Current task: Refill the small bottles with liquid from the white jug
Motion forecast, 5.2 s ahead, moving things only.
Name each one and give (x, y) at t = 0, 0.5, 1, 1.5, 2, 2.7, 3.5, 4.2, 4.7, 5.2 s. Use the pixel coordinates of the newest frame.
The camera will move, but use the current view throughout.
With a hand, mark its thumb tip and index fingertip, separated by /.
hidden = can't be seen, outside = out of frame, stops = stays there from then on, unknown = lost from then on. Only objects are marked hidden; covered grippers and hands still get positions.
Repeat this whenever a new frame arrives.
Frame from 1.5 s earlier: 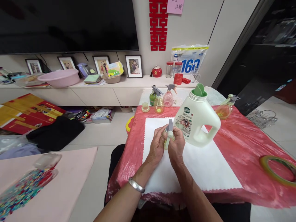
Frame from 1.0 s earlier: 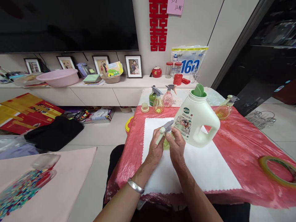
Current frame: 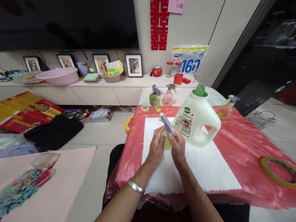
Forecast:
small yellow translucent bottle: (167, 143) (167, 143) (167, 143) (167, 142) (165, 141) (167, 141) (196, 157) (234, 124) (233, 123) (231, 123)
gray trigger spray head: (168, 125) (170, 124) (171, 125) (172, 125) (171, 127) (186, 122) (255, 154) (258, 114) (252, 113) (247, 111)
left hand: (165, 134)/(166, 126) (165, 134)/(164, 125) (165, 134)/(166, 126) (165, 133)/(164, 126) (170, 147)/(160, 132) (173, 153)/(160, 134) (175, 160)/(171, 141) (169, 154)/(171, 145) stops
right hand: (168, 133)/(167, 127) (168, 133)/(167, 128) (167, 133)/(166, 129) (166, 132)/(166, 128) (164, 136)/(165, 130) (162, 148)/(169, 132) (194, 166)/(205, 136) (238, 117)/(246, 115) unknown

